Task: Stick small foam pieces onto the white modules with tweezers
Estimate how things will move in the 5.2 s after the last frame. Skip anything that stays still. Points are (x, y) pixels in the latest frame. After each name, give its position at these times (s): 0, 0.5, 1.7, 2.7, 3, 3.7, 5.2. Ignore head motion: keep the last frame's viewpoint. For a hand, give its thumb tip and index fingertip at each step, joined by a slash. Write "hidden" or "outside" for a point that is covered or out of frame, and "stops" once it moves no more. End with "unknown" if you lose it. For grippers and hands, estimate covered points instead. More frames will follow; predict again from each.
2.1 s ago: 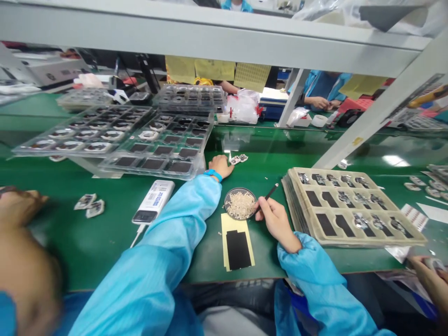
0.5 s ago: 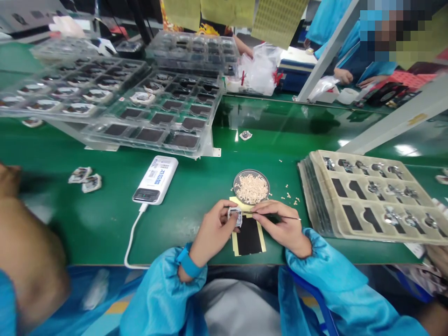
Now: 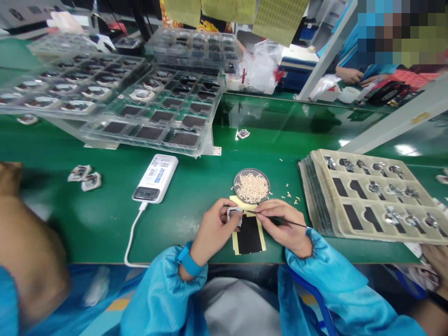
black tweezers: (276, 218) (271, 221) (274, 219) (351, 159) (341, 153) (269, 217) (266, 213)
white module: (235, 217) (236, 217) (237, 216) (236, 222) (236, 222) (243, 218) (246, 220)
left hand: (241, 213)/(236, 209) (238, 210)/(237, 208) (237, 210)/(238, 206) (246, 220)/(241, 211) (244, 220)/(240, 218) (235, 213)/(244, 206) (251, 229)/(251, 210)
right hand: (260, 218)/(262, 217) (255, 222)/(255, 219) (256, 223)/(259, 219) (344, 165)/(343, 164) (333, 163)/(340, 162) (253, 225)/(256, 230) (254, 223)/(254, 215)

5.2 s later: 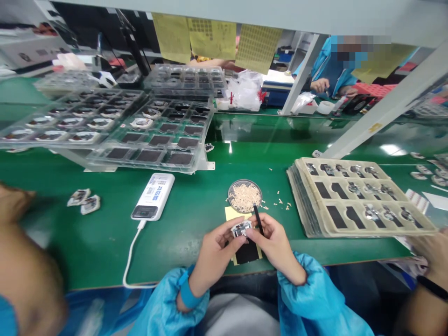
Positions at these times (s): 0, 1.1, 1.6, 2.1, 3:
black tweezers: (258, 220) (255, 223) (259, 216) (261, 214) (264, 187)
white module: (241, 229) (243, 229) (241, 224) (239, 228) (244, 165)
small circuit board: (242, 230) (244, 232) (242, 227) (241, 230) (243, 165)
left hand: (245, 236)/(245, 218) (246, 233)/(248, 220) (244, 229)/(245, 219) (241, 230)/(244, 219) (241, 168)/(242, 162)
right hand: (247, 231)/(248, 223) (241, 232)/(242, 227) (242, 225)/(245, 228) (248, 221)/(246, 215) (258, 190)/(257, 191)

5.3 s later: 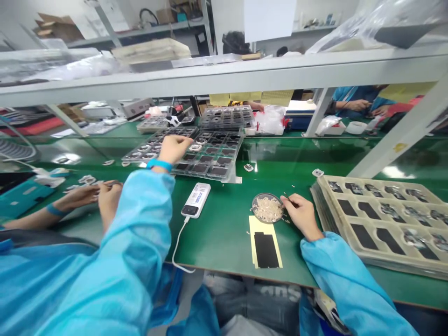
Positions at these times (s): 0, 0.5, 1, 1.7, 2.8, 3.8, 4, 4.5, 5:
black tweezers: (288, 199) (308, 199) (292, 219) (283, 221) (285, 236) (285, 233) (285, 232) (288, 234) (363, 180)
white module: (195, 147) (195, 141) (195, 136) (255, 235) (255, 236) (255, 235) (255, 235) (256, 237) (254, 232)
small circuit board: (335, 187) (335, 187) (335, 187) (335, 187) (335, 187) (335, 187) (335, 187) (335, 187) (318, 200)
right hand: (282, 198)/(284, 208) (304, 193)/(292, 205) (279, 223)/(278, 221) (271, 226)/(273, 224) (270, 238)/(268, 232) (271, 238)/(270, 232) (269, 238)/(270, 233) (274, 243)/(277, 241) (351, 184)/(353, 186)

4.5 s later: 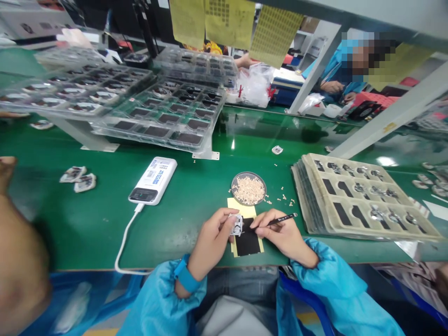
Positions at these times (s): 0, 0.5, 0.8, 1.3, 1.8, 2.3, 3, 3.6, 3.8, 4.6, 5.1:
black tweezers: (276, 221) (355, 161) (324, 154) (289, 218) (265, 221) (263, 215) (265, 216) (263, 220) (264, 220) (264, 222) (268, 222)
white module: (236, 225) (229, 218) (229, 223) (236, 226) (238, 220) (238, 220) (240, 221) (240, 223) (240, 225) (245, 225) (247, 224)
small circuit board: (319, 165) (307, 179) (296, 190) (273, 216) (240, 224) (239, 223) (241, 224) (241, 226) (241, 229) (246, 230) (250, 228)
left hand: (235, 217)/(238, 214) (242, 224)/(231, 207) (244, 225)/(236, 217) (231, 217)/(237, 217) (237, 232)/(238, 211) (241, 230)/(238, 211) (241, 230)/(242, 213) (242, 235)/(239, 216) (244, 236)/(241, 219) (248, 233)/(249, 222) (250, 231)/(252, 223)
right hand: (259, 232)/(262, 229) (343, 165)/(342, 167) (314, 167)/(319, 165) (276, 221)/(282, 219) (247, 224)/(247, 228) (249, 221)/(248, 231) (250, 220)/(250, 231) (247, 228)/(248, 219) (247, 228)/(248, 220) (245, 231)/(246, 226) (250, 228)/(251, 227)

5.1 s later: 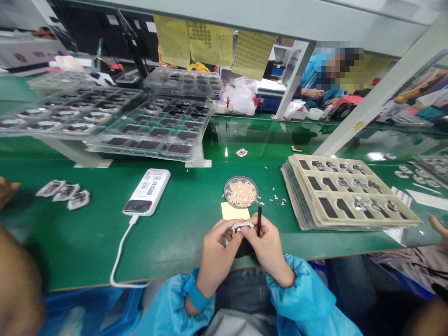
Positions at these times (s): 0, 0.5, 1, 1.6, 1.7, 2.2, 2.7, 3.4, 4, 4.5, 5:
black tweezers: (259, 221) (259, 227) (252, 232) (249, 219) (252, 191) (262, 182) (256, 201) (254, 203) (256, 209) (254, 213) (257, 211)
white module: (242, 227) (242, 233) (236, 231) (231, 226) (227, 216) (239, 151) stops
white module: (242, 152) (242, 152) (242, 152) (242, 152) (242, 152) (234, 148) (228, 157) (223, 213) stops
small circuit board: (242, 229) (241, 235) (236, 232) (231, 226) (228, 216) hidden hidden hidden hidden hidden hidden
left hand: (242, 231)/(244, 224) (240, 235)/(244, 227) (234, 234)/(241, 223) (228, 227)/(233, 215) (226, 214)/(229, 204) (241, 154)/(232, 146) (229, 161)/(228, 154) (231, 216)/(235, 215) (228, 216)/(235, 214) (228, 216)/(235, 214) (229, 215)/(237, 210)
right hand: (242, 228)/(244, 228) (244, 233)/(246, 226) (247, 234)/(240, 230) (243, 217)/(240, 216) (247, 197)/(244, 196) (258, 183)/(255, 190) (251, 205)/(249, 202) (245, 210)/(246, 208) (246, 215)/(243, 211) (244, 218)/(241, 213) (246, 219)/(244, 213)

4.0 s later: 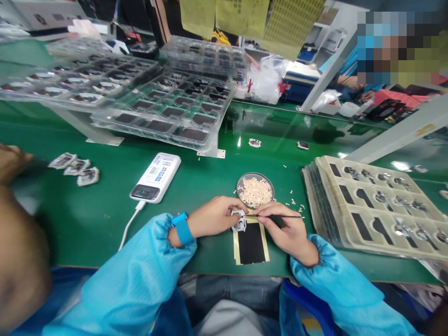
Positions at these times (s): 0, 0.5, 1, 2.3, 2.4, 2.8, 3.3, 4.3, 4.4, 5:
black tweezers: (274, 216) (272, 220) (277, 218) (363, 165) (360, 163) (348, 196) (270, 195) (269, 192) stops
white module: (239, 220) (238, 220) (237, 221) (271, 225) (266, 224) (252, 214) (246, 197) (253, 191) (254, 191) (256, 193)
small circuit board: (351, 173) (351, 173) (351, 173) hidden hidden (329, 184) (244, 198) (246, 194) stops
left hand: (240, 216)/(247, 215) (239, 217)/(247, 215) (242, 216)/(250, 211) (252, 216)/(256, 202) (251, 215)/(256, 202) (253, 211)/(251, 199) (241, 185)/(244, 188) (247, 202)/(246, 185) (248, 202)/(246, 186) (250, 203)/(248, 187)
right hand: (261, 220)/(259, 216) (259, 223)/(257, 219) (261, 225)/(260, 219) (359, 174)/(357, 168) (358, 176)/(359, 172) (333, 196)/(340, 192) (251, 203)/(251, 203) (251, 197)/(255, 193) (251, 198)/(254, 191) (249, 197)/(250, 188)

